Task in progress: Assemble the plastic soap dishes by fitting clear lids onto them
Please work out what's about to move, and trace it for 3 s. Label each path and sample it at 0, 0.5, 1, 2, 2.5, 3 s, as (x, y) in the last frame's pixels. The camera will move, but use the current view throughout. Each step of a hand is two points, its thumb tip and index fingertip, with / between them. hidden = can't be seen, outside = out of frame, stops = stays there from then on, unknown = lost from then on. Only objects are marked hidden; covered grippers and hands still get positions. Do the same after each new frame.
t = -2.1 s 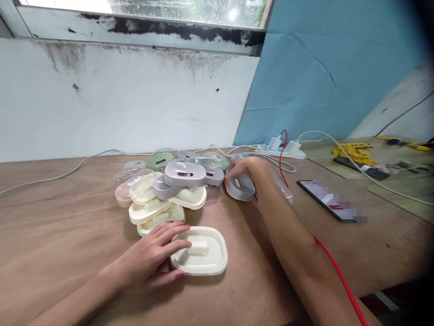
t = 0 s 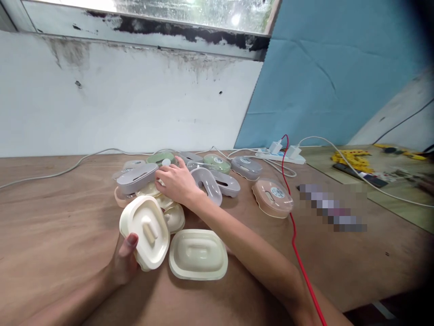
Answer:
clear lid with sticker: hidden hidden hidden (211, 163) (194, 154) (154, 208)
cream soap dish base: (145, 233) (150, 227) (113, 244) (107, 261) (102, 230) (102, 230)
gray slotted soap dish insert: (207, 186) (209, 205) stops
left hand: (136, 227)/(153, 205) (145, 214)/(135, 206) (128, 215)/(129, 214) (149, 228)/(136, 236) (140, 220)/(127, 232) (140, 217)/(129, 230)
right hand: (157, 180)/(158, 181) (139, 192)/(150, 195) (208, 149)/(210, 151) (211, 165)/(218, 156) (196, 160)/(196, 147) (203, 159)/(203, 155)

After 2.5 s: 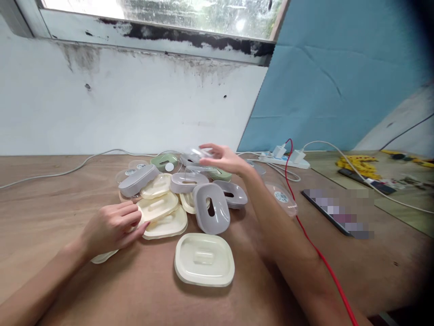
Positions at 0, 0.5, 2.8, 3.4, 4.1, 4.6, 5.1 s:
clear lid with sticker: (197, 156) (158, 209) (203, 218) stops
green slotted soap dish insert: (218, 172) (216, 169) (161, 185) (172, 174) (171, 164) stops
cream soap dish base: (159, 207) (159, 207) (153, 223) (155, 211) (166, 207) stops
clear lid with sticker: (256, 168) (256, 168) (256, 168) (256, 168) (256, 168) (249, 168) (246, 167)
small gray soap dish insert: (194, 160) (194, 160) (194, 160) (193, 161) (192, 161) (215, 165) (217, 164)
left hand: (144, 220)/(131, 231) (143, 217)/(133, 229) (144, 220)/(142, 196) (163, 226)/(143, 215) (164, 223)/(170, 217) (161, 223)/(169, 216) (165, 227)/(173, 215)
right hand: (200, 162)/(200, 150) (206, 161)/(206, 157) (175, 202)/(159, 175) (174, 160)/(176, 157) (197, 163)/(194, 168) (219, 157)/(223, 168) (238, 170)/(244, 162)

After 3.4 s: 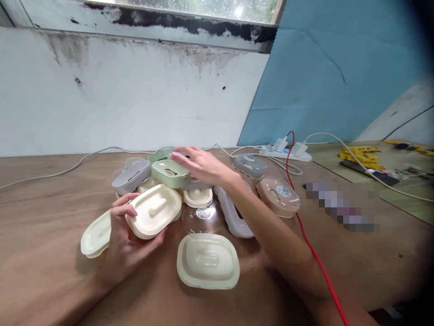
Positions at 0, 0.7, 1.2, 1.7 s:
green slotted soap dish insert: (170, 172) (170, 161) stops
cream soap dish base: (154, 211) (165, 206) stops
small gray soap dish insert: (192, 157) (192, 157) (215, 161) (218, 160)
left hand: (162, 226)/(140, 215) (164, 223)/(170, 215) (161, 223)/(168, 214) (165, 226)/(173, 214)
right hand: (172, 156)/(174, 154) (196, 159)/(194, 164) (219, 152)/(223, 163) (238, 165)/(244, 156)

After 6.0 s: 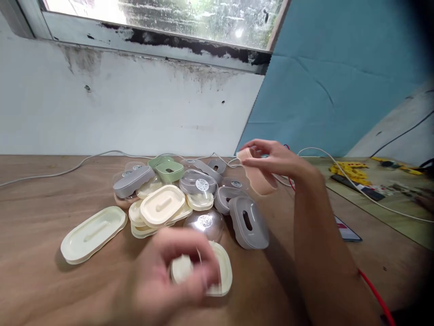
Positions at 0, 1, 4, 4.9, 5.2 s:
cream soap dish base: (212, 269) (212, 269) (197, 272) (204, 202) (210, 208)
cream soap dish base: (163, 205) (163, 205) (171, 202) (156, 190) (159, 197)
peach slotted soap dish insert: (257, 172) (191, 170) (194, 162) stops
right hand: (241, 166)/(240, 157) (183, 177)/(180, 170) outside/(206, 281) (194, 213)/(186, 201) (183, 239)/(173, 220)

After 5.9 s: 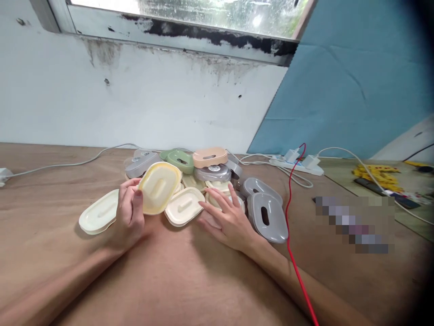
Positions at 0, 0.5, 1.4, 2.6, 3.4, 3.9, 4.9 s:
gray slotted soap dish insert: (267, 217) (264, 219) (216, 241) (194, 234) (189, 236) (189, 238) (186, 232)
cream soap dish base: (159, 187) (202, 245) (189, 238) (193, 253) (188, 258) (187, 259) hidden
cream soap dish base: (184, 206) (188, 194) stops
left hand: (139, 192)/(146, 199) (186, 248)/(191, 248) (189, 258)/(181, 242) (176, 251)/(184, 211) (173, 261)/(186, 214) (174, 259)/(186, 218) (172, 255)/(186, 219)
right hand: (202, 217)/(199, 204) (245, 194)/(260, 180) (215, 280)/(202, 229) (205, 258)/(194, 212) (201, 260)/(191, 216) (197, 260)/(189, 226) (196, 258)/(181, 233)

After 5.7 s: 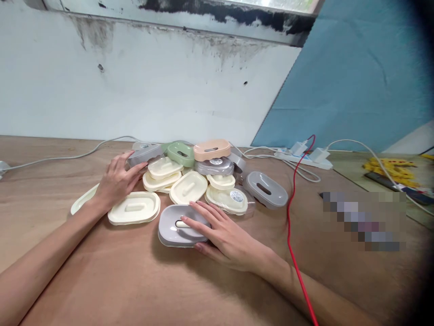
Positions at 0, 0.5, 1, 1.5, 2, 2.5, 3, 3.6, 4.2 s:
clear lid with sticker: hidden (135, 162) (136, 164) (153, 175) (185, 223) (185, 223) (184, 227) stops
left hand: (141, 173)/(146, 164) (139, 173)/(141, 164) (135, 167)/(131, 160) (132, 178)/(140, 166) (172, 244)/(192, 236) (175, 242)/(183, 203) (175, 256)/(181, 208) (174, 252)/(184, 206) (142, 222)/(147, 192)
right hand: (196, 245)/(182, 219) (195, 245)/(182, 218) (195, 247)/(188, 210) (203, 240)/(200, 201) (203, 245)/(197, 210) (196, 254)/(191, 209) (199, 263)/(189, 214) stops

